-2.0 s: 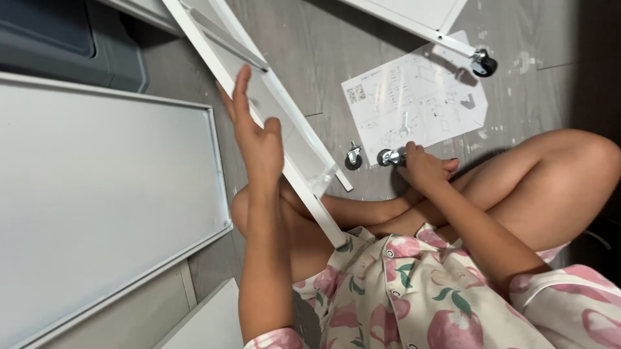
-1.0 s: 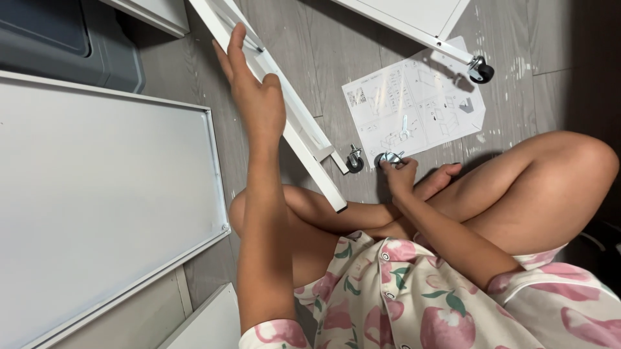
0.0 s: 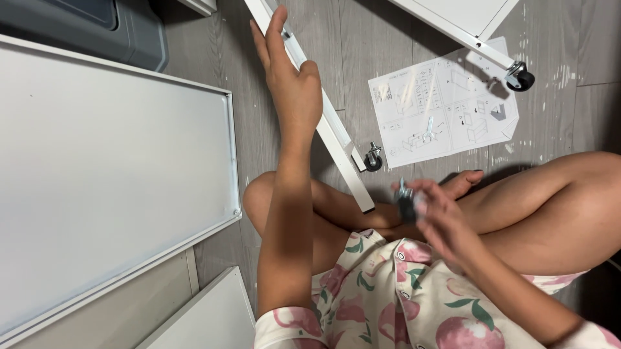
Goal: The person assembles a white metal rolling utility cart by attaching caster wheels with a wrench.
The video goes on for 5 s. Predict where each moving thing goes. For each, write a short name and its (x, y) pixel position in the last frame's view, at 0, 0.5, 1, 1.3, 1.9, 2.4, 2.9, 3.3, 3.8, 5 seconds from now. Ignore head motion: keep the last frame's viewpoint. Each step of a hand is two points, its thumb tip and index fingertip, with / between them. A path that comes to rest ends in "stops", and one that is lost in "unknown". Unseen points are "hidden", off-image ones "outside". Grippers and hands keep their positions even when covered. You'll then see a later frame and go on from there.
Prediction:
white metal cart frame: (328, 121) (328, 127) (329, 128) (329, 128) (334, 118) (292, 63) (309, 74) (341, 62) (336, 46) (325, 43)
black caster wheel with brake: (407, 203) (376, 241) (378, 244) (384, 242) (387, 234) (401, 229) (430, 230) (481, 217) (477, 208) (472, 204)
left hand: (304, 67)/(281, 8) (304, 67)/(281, 8) (303, 68)/(280, 8) (303, 69)/(282, 12) (312, 56)/(284, 2) (361, 124)/(356, 122) (387, 196)/(390, 178) (442, 189)/(447, 162) (450, 209)/(480, 185) (467, 210)/(482, 183)
right hand: (423, 205)/(411, 186) (390, 248)/(386, 218) (391, 250)/(384, 218) (395, 246)/(385, 213) (401, 221)/(387, 204) (416, 199)/(390, 201) (458, 204)/(435, 201) (489, 214)/(481, 195) (494, 191)/(471, 189) (448, 210)/(494, 187)

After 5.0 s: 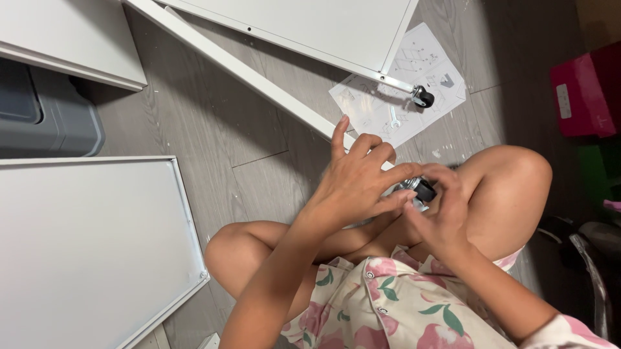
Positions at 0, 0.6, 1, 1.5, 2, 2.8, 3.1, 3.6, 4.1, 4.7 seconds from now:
black caster wheel with brake: (418, 191) (421, 192) (420, 197) (420, 194) (436, 185) (439, 183) (438, 182) (436, 184) (429, 187) (429, 188)
left hand: (413, 196)/(417, 170) (403, 193)/(408, 163) (400, 179)/(407, 157) (398, 168)/(408, 153) (400, 193)/(419, 169) (410, 187)/(417, 163) (405, 194)/(427, 163) (403, 191)/(423, 161) (400, 184)/(415, 164) (405, 183)/(428, 154)
right hand: (403, 201)/(429, 171) (409, 194)/(422, 174) (414, 190)/(416, 177) (411, 187)/(424, 172) (440, 161)/(421, 175) (419, 202)/(435, 157) (423, 195)/(442, 159) (428, 199)/(445, 162) (423, 200)/(442, 168) (427, 198)/(442, 172)

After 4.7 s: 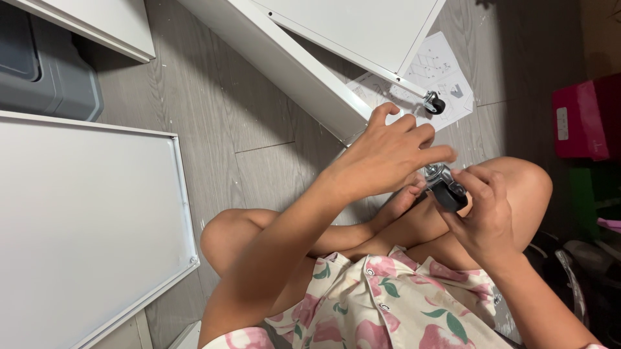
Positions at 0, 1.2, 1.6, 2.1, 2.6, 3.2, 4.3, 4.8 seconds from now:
white metal cart frame: (281, 68) (278, 66) (279, 67) (280, 67) (279, 66) (280, 67) (277, 64) (269, 45)
black caster wheel with brake: (445, 187) (438, 189) (438, 191) (440, 182) (435, 190) (436, 188) (436, 184) (432, 180)
left hand: (422, 180)/(450, 153) (436, 187)/(433, 163) (433, 189)/(433, 160) (434, 190)/(434, 152) (427, 190)/(431, 161) (431, 190)/(434, 161) (429, 191)/(436, 159) (433, 194)/(439, 146)
right hand: (439, 198)/(460, 172) (482, 170)/(476, 148) (467, 187)/(481, 156) (469, 190)/(481, 157) (470, 187)/(482, 157) (474, 188)/(485, 158) (475, 151)/(479, 134) (374, 127)/(414, 112)

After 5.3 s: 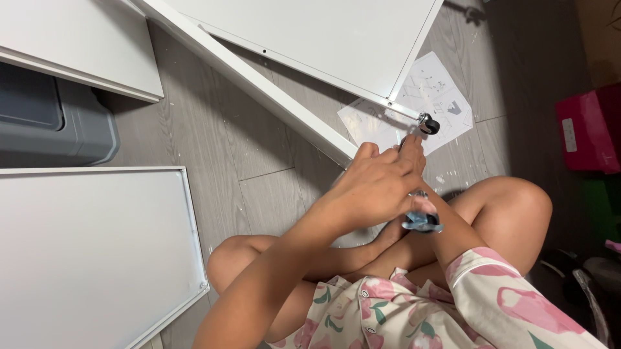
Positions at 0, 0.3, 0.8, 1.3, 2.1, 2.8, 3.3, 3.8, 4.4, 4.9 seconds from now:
black caster wheel with brake: (421, 215) (420, 216) (420, 216) (421, 207) (418, 202) (418, 204) (415, 205) (413, 207) (416, 205) (419, 196)
small flat metal wrench: hidden hidden hidden hidden hidden hidden (431, 178) (447, 174) (453, 176) (451, 178)
left hand: (426, 207)/(414, 182) (426, 206)/(413, 184) (420, 216)/(413, 170) (411, 221)/(416, 188) (419, 219)/(425, 166) (405, 212)/(411, 185) (418, 195)/(401, 181) (416, 208)/(402, 183) (418, 212)/(407, 183) (419, 211)/(421, 168)
right hand: (388, 155)/(407, 144) (404, 158)/(407, 144) (429, 164)/(407, 138) (423, 184)/(413, 141) (419, 166)/(401, 142) (391, 162)/(389, 157) (434, 183)/(436, 175) (451, 181)/(455, 168) (457, 184)/(462, 170) (458, 185)/(463, 171)

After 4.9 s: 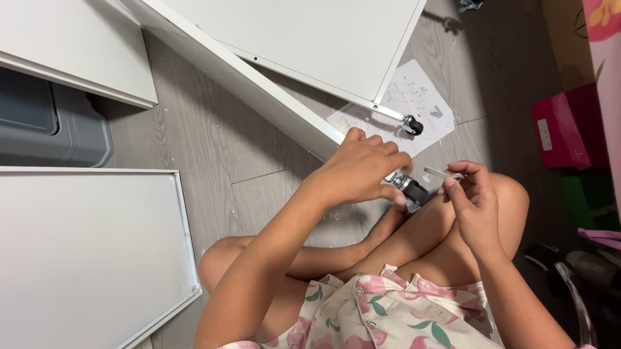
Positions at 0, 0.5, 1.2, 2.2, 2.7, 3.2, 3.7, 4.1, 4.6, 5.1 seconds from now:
black caster wheel with brake: (408, 189) (406, 194) (407, 191) (407, 192) (405, 201) (403, 192) (401, 199) (403, 193) (407, 201) (405, 191)
small flat metal wrench: (441, 174) (441, 176) (441, 179) (420, 199) (425, 197) (425, 198) (426, 197) stops
left hand: (408, 203)/(410, 162) (412, 193)/(389, 174) (407, 207)/(408, 171) (394, 202)/(400, 174) (403, 194)/(391, 176) (398, 211)/(398, 177) (405, 191)/(393, 178) (401, 209)/(408, 165) (403, 200)/(394, 177) (403, 210)/(410, 167)
right hand: (447, 180)/(451, 166) (451, 181)/(455, 168) (452, 182)/(457, 169) (435, 201)/(437, 187) (439, 199)/(440, 186) (441, 199)/(442, 185) (443, 198)/(443, 185) stops

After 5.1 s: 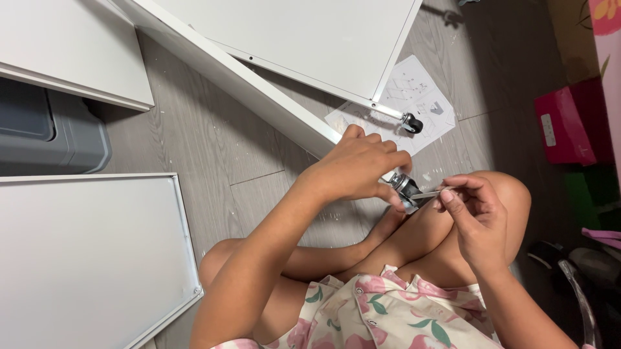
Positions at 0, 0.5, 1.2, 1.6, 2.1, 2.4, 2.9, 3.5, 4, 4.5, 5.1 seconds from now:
small flat metal wrench: (430, 193) (430, 193) (431, 192) (431, 192) (430, 192) (431, 192) (432, 193) (431, 192) (412, 197) (401, 196) (386, 194)
left hand: (402, 208)/(409, 165) (400, 202)/(393, 176) (406, 188)/(393, 172) (406, 196)/(405, 165) (398, 199)/(394, 173) (397, 200)/(397, 172) (408, 192)/(396, 170) (406, 194)/(392, 173) (408, 188)/(393, 173) (410, 176)/(401, 168) (374, 210)/(375, 195)
right hand: (446, 195)/(446, 182) (447, 195)/(448, 181) (449, 194)/(450, 182) (448, 195)/(448, 181) (447, 193)/(448, 181) (448, 194)/(449, 181) (448, 195)/(449, 181) (449, 194)/(450, 181) (432, 196)/(436, 182) (414, 179)/(433, 159) (399, 193)/(408, 165)

